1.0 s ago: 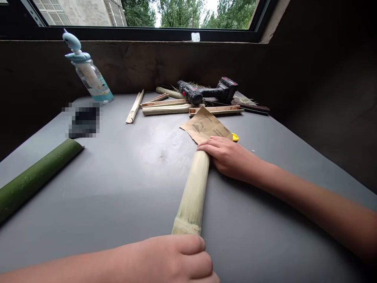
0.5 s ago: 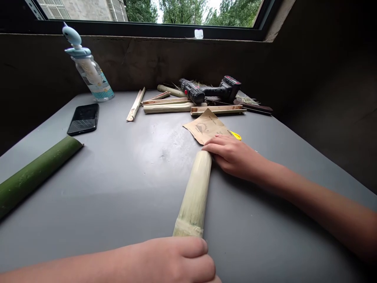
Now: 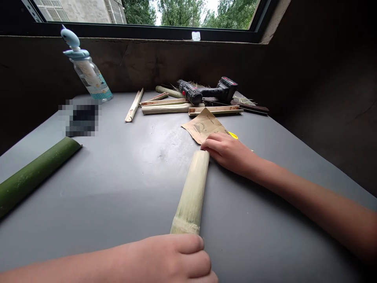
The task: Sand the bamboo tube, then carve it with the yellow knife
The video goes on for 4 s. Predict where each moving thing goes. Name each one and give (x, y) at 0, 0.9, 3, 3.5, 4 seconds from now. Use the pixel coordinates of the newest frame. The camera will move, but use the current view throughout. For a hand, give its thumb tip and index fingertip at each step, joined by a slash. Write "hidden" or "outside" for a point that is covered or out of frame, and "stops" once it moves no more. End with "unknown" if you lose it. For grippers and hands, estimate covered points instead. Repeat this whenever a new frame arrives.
pale peeled bamboo tube: (190, 206) (175, 208) (172, 201) (174, 199) (177, 197)
left hand: outside outside (209, 276)/outside unknown
right hand: (207, 148)/(202, 152) (207, 149)/(201, 149) (219, 128)/(216, 116) (205, 148)/(199, 141) (206, 154)/(200, 142)

